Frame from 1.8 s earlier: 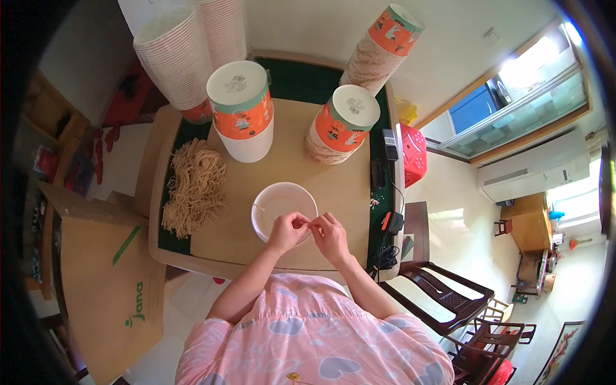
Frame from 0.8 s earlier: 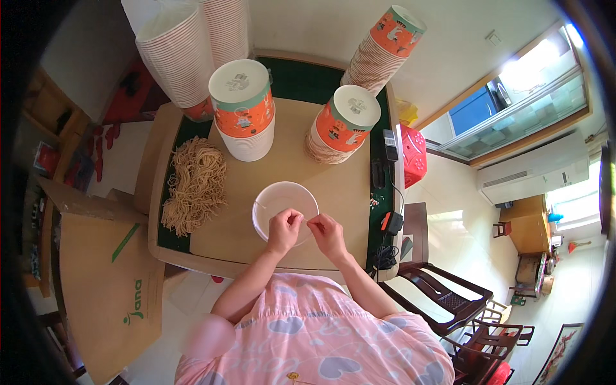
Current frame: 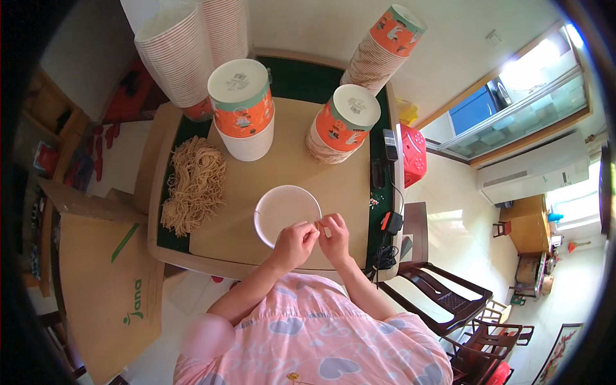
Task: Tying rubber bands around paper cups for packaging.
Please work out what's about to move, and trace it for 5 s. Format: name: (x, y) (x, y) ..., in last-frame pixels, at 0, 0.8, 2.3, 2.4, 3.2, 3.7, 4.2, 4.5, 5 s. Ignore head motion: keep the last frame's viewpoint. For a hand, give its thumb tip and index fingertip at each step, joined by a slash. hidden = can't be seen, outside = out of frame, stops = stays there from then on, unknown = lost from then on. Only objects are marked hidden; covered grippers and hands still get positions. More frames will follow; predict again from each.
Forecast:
orange and green paper tub: (287, 216) (287, 225) (392, 80) (366, 98) (351, 110) (351, 108) (350, 108) (346, 110) (344, 114)
left hand: (316, 234)/(312, 236) (322, 237)/(320, 235) (286, 183)/(282, 162) (279, 190)/(275, 172) (308, 154)/(306, 155) (307, 129)/(310, 136) (316, 140)/(319, 145) (306, 128)/(307, 131) (313, 132)/(311, 138)
right hand: (319, 225)/(320, 223) (323, 218)/(324, 215) (400, 110)/(403, 99) (366, 116)/(365, 106) (358, 113)/(362, 107) (361, 119)/(364, 115) (361, 121)/(363, 116) (361, 122)/(361, 118) (355, 128)/(356, 124)

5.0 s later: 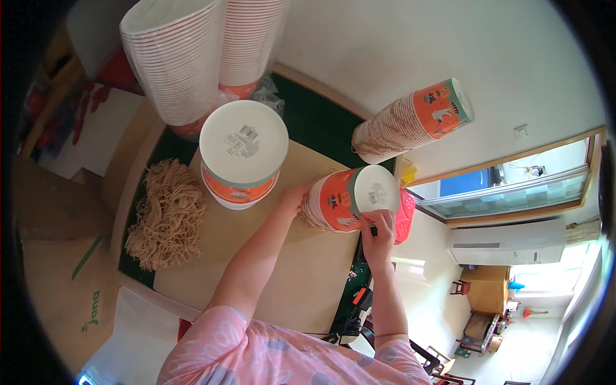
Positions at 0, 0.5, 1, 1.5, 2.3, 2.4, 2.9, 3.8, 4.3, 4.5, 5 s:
orange and green paper tub: (243, 151) (243, 151) (245, 148) (244, 125) (233, 146) (240, 236) (277, 281) (284, 288) (284, 288) (282, 289) (272, 295)
short beige string: hidden hidden hidden hidden hidden hidden hidden (262, 311) (325, 340) (300, 327) (302, 317)
left hand: (310, 187)/(306, 194) (219, 209)/(219, 211) (200, 169)/(200, 172) (203, 171)/(202, 172) (147, 165)/(152, 138) (157, 182)/(162, 168) (178, 216)/(176, 210) (235, 311)/(235, 309) (201, 265)/(209, 254) (243, 270)/(255, 263) (265, 295)/(269, 289)
right hand: (365, 220)/(367, 218) (314, 195)/(315, 188) (284, 170)/(280, 171) (307, 176)/(303, 174) (326, 191)/(307, 178) (326, 258)/(313, 243) (293, 307)/(292, 304) (300, 317)/(296, 320) (329, 341)/(322, 343) (301, 328)/(294, 327) (281, 298)/(277, 297)

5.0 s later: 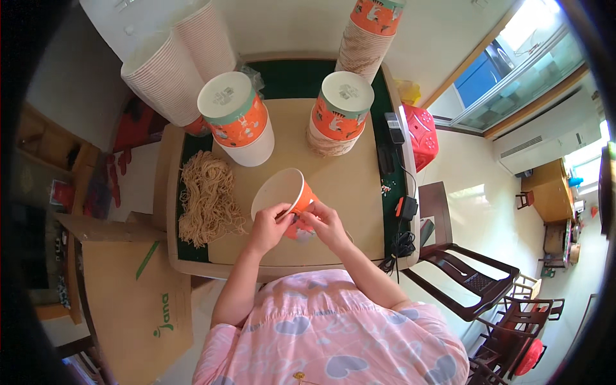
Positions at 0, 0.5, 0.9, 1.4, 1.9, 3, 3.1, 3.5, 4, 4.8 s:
orange and green paper tub: (287, 204) (283, 199) (283, 201) (298, 206) (299, 207) (298, 209) stops
left hand: (291, 216)/(293, 210) (291, 216)/(295, 203) (307, 212)/(311, 208) (319, 209)/(318, 209) (325, 210)/(318, 197) (326, 204)/(327, 211) (329, 205)/(327, 212) (329, 207)/(326, 212) (329, 208)/(326, 213) (325, 203)/(327, 208)
right hand: (305, 214)/(303, 216) (305, 214)/(304, 214) (314, 208)/(313, 209) (338, 210)/(335, 201) (328, 208)/(325, 193) (327, 210)/(330, 197) (328, 209)/(329, 199) (340, 207)/(340, 206) (333, 217)/(333, 205) (331, 210)/(334, 209)

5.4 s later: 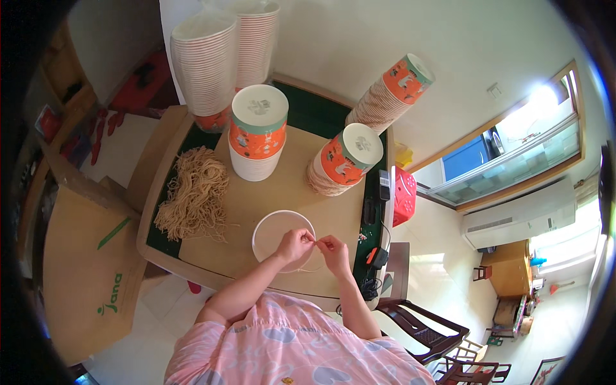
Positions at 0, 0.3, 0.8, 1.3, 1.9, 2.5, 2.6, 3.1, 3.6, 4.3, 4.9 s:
left hand: (313, 243)/(310, 241) (313, 241)/(312, 241) (310, 249)/(309, 246) (308, 244)/(307, 243) (304, 242)/(302, 240) (298, 240)/(297, 241) (296, 239)/(295, 241) (303, 241)/(300, 239) (297, 239)/(296, 238) (298, 234)/(297, 236) (300, 232)/(297, 234)
right hand: (318, 243)/(319, 242) (317, 245)/(317, 244) (315, 246)/(311, 245) (312, 246)/(310, 244) (310, 242)/(307, 242) (306, 243)/(306, 240) (306, 244)/(306, 240) (306, 244)/(306, 242) (306, 244)/(306, 242) (304, 242)/(303, 240) (303, 240)/(305, 236)

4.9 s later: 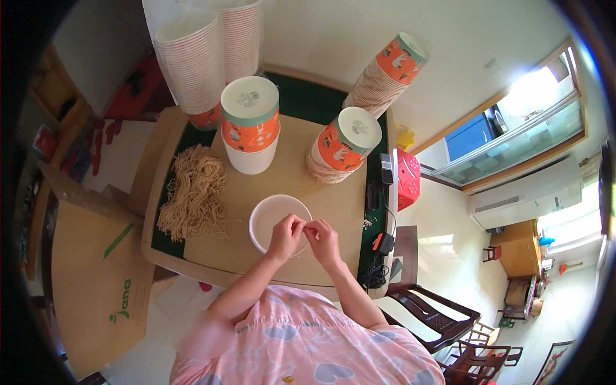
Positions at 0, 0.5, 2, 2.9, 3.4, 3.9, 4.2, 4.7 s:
orange and green paper tub: (280, 225) (279, 224) (290, 216) (283, 213) (293, 204) stops
short beige string: (301, 253) (311, 238) (296, 201) (284, 215) (292, 231) (296, 224) (286, 201) (279, 198)
left hand: (302, 223)/(299, 224) (310, 240)/(307, 242) (269, 212)/(276, 199) (253, 225)/(261, 218) (277, 236)/(276, 232) (295, 230)/(302, 222) (294, 222)/(297, 219) (296, 226)/(303, 218)
right hand: (306, 231)/(307, 227) (315, 233)/(317, 232) (289, 231)/(284, 219) (307, 217)/(304, 209) (318, 232)/(320, 219) (311, 246)/(311, 239) (307, 234)/(304, 236) (304, 229)/(302, 231)

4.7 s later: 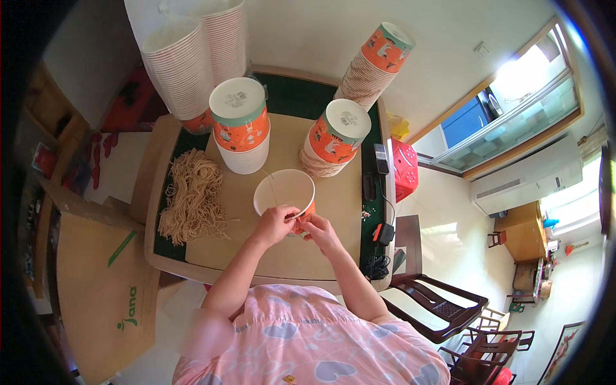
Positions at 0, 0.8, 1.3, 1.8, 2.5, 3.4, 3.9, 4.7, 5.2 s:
orange and green paper tub: (285, 200) (286, 201) (283, 209) (292, 214) stops
short beige string: (274, 194) (275, 195) (284, 211) (286, 213) (291, 216) (287, 230) stops
left hand: (293, 221)/(299, 213) (296, 222)/(302, 214) (303, 231)/(308, 226) (311, 228)/(310, 228) (318, 230)/(315, 229) outside unknown
right hand: (301, 223)/(299, 225) (305, 221)/(302, 223) (308, 228)/(306, 228) (319, 232)/(317, 231) (327, 223)/(325, 221) (315, 223)/(318, 222) (313, 233)/(315, 231) stops

